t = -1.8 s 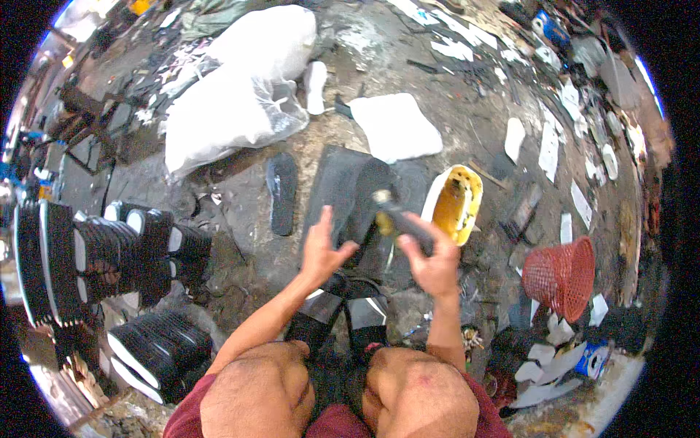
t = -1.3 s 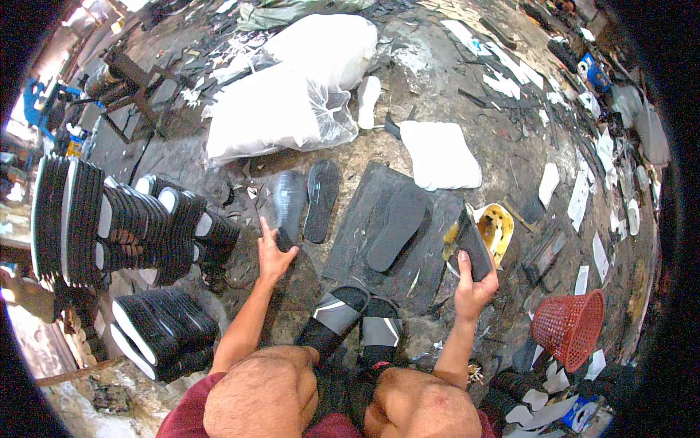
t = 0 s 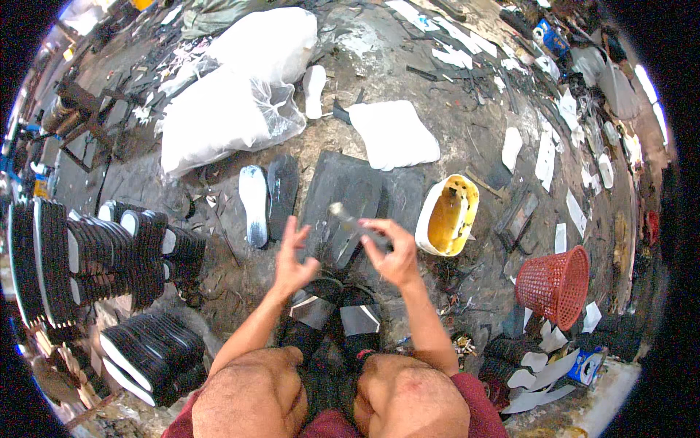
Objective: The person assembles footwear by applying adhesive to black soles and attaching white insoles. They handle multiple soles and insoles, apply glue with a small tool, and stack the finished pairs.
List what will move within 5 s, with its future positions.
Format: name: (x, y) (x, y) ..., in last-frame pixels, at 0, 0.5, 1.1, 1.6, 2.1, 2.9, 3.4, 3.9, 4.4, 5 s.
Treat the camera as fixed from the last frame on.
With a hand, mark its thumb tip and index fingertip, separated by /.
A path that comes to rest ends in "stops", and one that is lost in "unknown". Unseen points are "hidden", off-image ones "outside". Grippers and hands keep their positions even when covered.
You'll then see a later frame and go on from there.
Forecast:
dark glue spreader: (358, 226) (366, 177) (342, 240) (420, 209) (404, 177) (325, 249) (358, 201) (369, 194) (336, 255) (422, 206)
black sole: (359, 208) (359, 208) (359, 208) (348, 205) (231, 218) stops
black sole: hidden hidden hidden hidden (345, 215) (345, 215) (345, 215) (345, 215) (345, 215) (283, 204)
left hand: (306, 248)/(288, 217) (352, 247)/(328, 203) (307, 235)/(294, 211) (344, 250)/(315, 208) (308, 246)/(298, 225) (280, 218)/(269, 203) (338, 263)/(318, 218) (342, 259)/(321, 215) (296, 242)/(290, 221) (297, 254)/(259, 221)
right hand: (365, 240)/(366, 227) (386, 183)/(373, 171) (357, 251)/(349, 242) (418, 220)/(424, 202) (404, 187)/(415, 170) (342, 255)/(341, 244) (384, 207)/(368, 192) (387, 199)/(377, 189) (351, 263)/(340, 251) (417, 216)/(424, 198)

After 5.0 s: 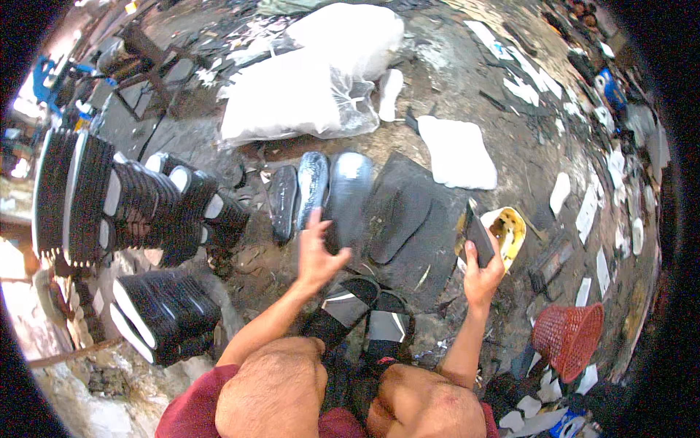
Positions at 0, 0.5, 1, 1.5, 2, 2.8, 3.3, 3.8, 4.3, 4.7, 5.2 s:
dark glue spreader: (475, 234) (455, 201) (394, 200) (438, 217) (407, 210) (382, 267) (499, 277) stops
black sole: (342, 189) (342, 189) (342, 189) (342, 189) (342, 189) (342, 189) (342, 189) (353, 187) (370, 229) (361, 234) (384, 235)
black sole: (348, 201) (259, 223) stops
white insole: hidden hidden hidden hidden hidden hidden hidden (435, 139) (429, 200) (381, 219) (393, 229)
left hand: (342, 252)/(312, 211) (338, 258)/(336, 234) (365, 255)/(369, 244) (373, 253)/(362, 221) (376, 268)/(366, 225) (351, 243)/(347, 221) (346, 227)/(329, 200) (342, 223)/(325, 197) (354, 258)/(352, 246) (361, 260)/(364, 256) (368, 274)/(366, 254)
right hand: (469, 242)/(479, 227) (452, 210)/(466, 198) (405, 207)/(403, 195) (433, 229)/(440, 217) (424, 215)/(409, 206) (399, 284)/(394, 268) (505, 279)/(528, 281) (432, 170)/(445, 160) (412, 225)/(411, 218) (368, 253)/(373, 236) (387, 229)/(411, 198)

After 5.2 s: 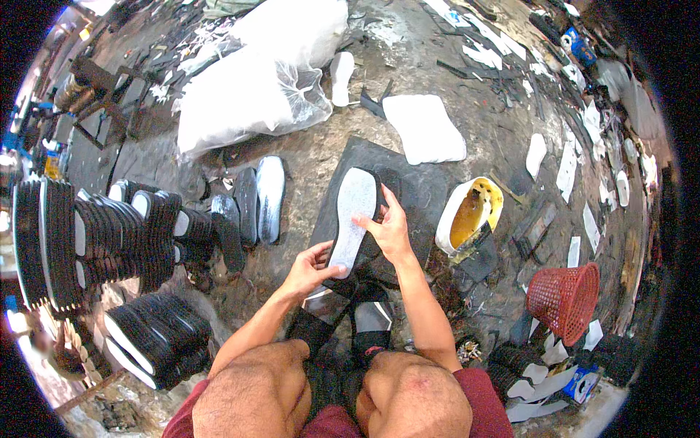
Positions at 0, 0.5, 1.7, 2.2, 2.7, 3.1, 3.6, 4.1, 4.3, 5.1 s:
black sole: (352, 224) (354, 229) hidden (340, 205) stops
black sole: (270, 199) (270, 199) (348, 211) (345, 230) (357, 224) (360, 233) (360, 223) (341, 202) (338, 206) (310, 213)
black sole: (247, 206) (247, 206) (247, 206) (247, 206) (247, 206) (247, 206) (247, 206) (247, 206) (247, 206) (267, 203)
white insole: (352, 221) (357, 228) (351, 180) stops
white insole: hidden hidden (410, 128) (370, 200) (362, 220) (362, 231) (363, 222) (338, 200) (336, 204) (310, 213)
left hand: (343, 266)/(339, 246) (339, 268)/(336, 246) (349, 260)/(323, 219) (328, 233)/(342, 233) (348, 265)/(341, 234) (351, 263)/(346, 237) (348, 252)/(335, 226) (336, 243)/(305, 199) (337, 253)/(307, 211) (288, 231)/(254, 212)
right hand: (353, 218)/(375, 182) (351, 198)/(364, 167) (411, 157)/(422, 144) (355, 225)/(355, 213) (364, 212)/(375, 193) (361, 216)/(368, 200) (368, 187)/(377, 166) (381, 200)/(396, 182) (397, 179)/(410, 165) (427, 176)/(431, 171)

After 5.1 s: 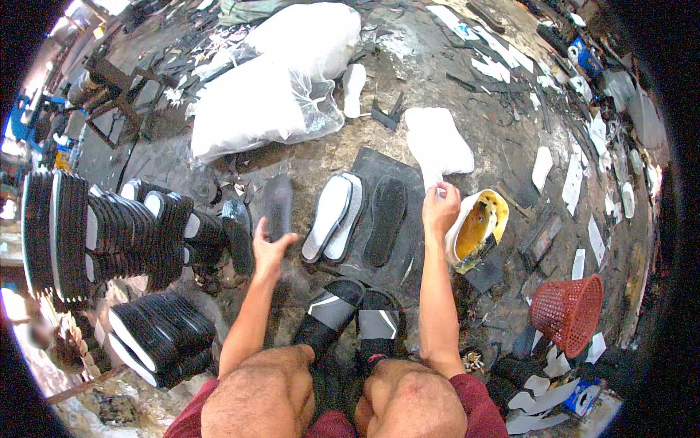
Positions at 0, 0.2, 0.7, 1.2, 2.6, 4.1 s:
black sole: (278, 210) (330, 219) (344, 231) (358, 231) (340, 206) (340, 206)
black sole: (237, 234) (237, 234) (237, 234) (237, 234) (238, 231) (350, 232)
white insole: (429, 157) (413, 187) (349, 225) (359, 229) (340, 203) (340, 203)
white insole: hidden hidden (426, 168) (426, 168) (418, 164) (352, 230)
left hand: (298, 238)/(264, 218) (332, 262)/(310, 223) (326, 245)/(339, 245) (349, 280)/(347, 249) (255, 259)/(236, 247) (348, 270)/(340, 242)
right hand: (435, 188)/(439, 183) (410, 201)/(414, 191) (349, 257)/(354, 240) (364, 227)/(380, 209) (423, 186)/(437, 176) (358, 225)/(386, 188)

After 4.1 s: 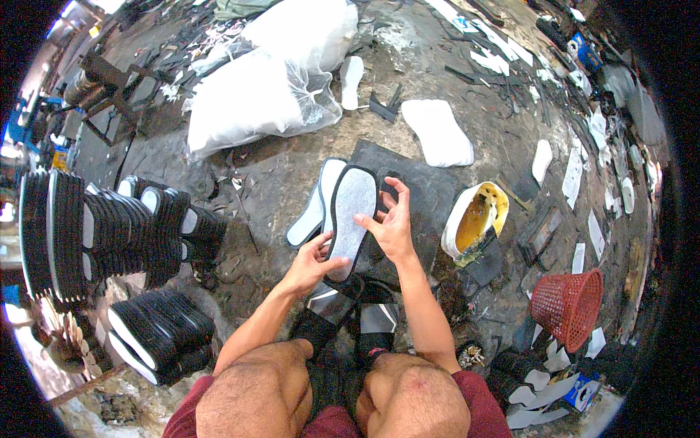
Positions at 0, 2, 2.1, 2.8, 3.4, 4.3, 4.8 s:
black sole: (349, 224) (332, 206) (332, 206) (332, 206) (332, 206) hidden hidden
black sole: hidden (381, 230) (379, 230) (393, 227) (392, 230) (338, 208) (322, 202)
white insole: (350, 222) (331, 204) (331, 204) (331, 204) (331, 204) hidden hidden
white insole: hidden (415, 201) (412, 205) (393, 222) (391, 228) (337, 206) (321, 199)
left hand: (347, 263)/(338, 235) (383, 268)/(366, 230) (381, 267)/(366, 234) (382, 270)/(377, 239) (378, 268)/(372, 237) (326, 232)/(325, 214) (321, 208)/(310, 200)
right hand: (356, 217)/(384, 180) (399, 223)/(403, 211) (397, 230)/(401, 218) (399, 226)/(412, 212) (401, 218)/(423, 189) (334, 246)/(347, 219) (325, 213)/(364, 207)

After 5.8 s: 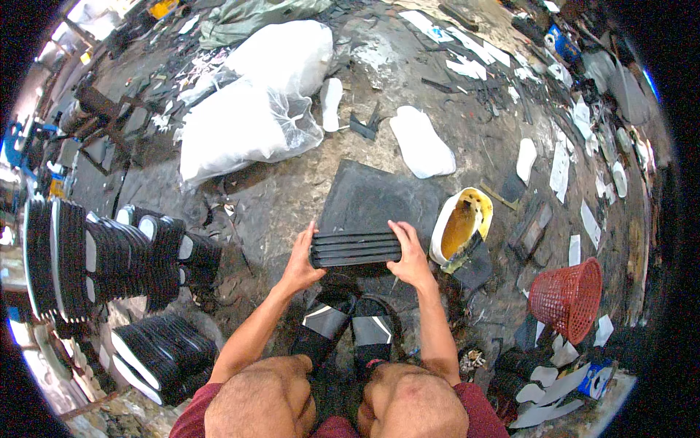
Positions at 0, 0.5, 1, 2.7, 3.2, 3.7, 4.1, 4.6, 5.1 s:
dark glue spreader: (470, 263) (470, 263) (470, 263) (470, 263) (470, 263) (494, 280) (510, 325) hidden hidden
black sole: (355, 260) (236, 255) (50, 245) (49, 246) hidden hidden hidden hidden hidden
white insole: (312, 266) (239, 261) (46, 244) (47, 244) hidden hidden hidden hidden hidden
stack of white insoles: (422, 142) (422, 142) (422, 142) (422, 142) (422, 142) (422, 142) (422, 142) (414, 142) (396, 135)
white tub of yellow glue: (460, 227) (460, 227) (460, 227) (460, 227) (460, 227) (490, 247) (507, 294) stops
left hand: (324, 267)/(313, 220) (191, 314)/(130, 260) (38, 339)/(39, 318) (62, 306)/(53, 299) (104, 321)/(81, 320) (308, 206)/(303, 190) (331, 150)/(328, 133) (333, 140)/(330, 120) (343, 134)/(334, 119)
right hand: (392, 262)/(392, 224) (294, 249)/(301, 110) (33, 196)/(52, 154) (91, 158)/(106, 116) (506, 233)/(511, 227) (508, 254)/(508, 249) (543, 274)/(550, 266) (409, 167)/(437, 133) (389, 141)/(389, 142)

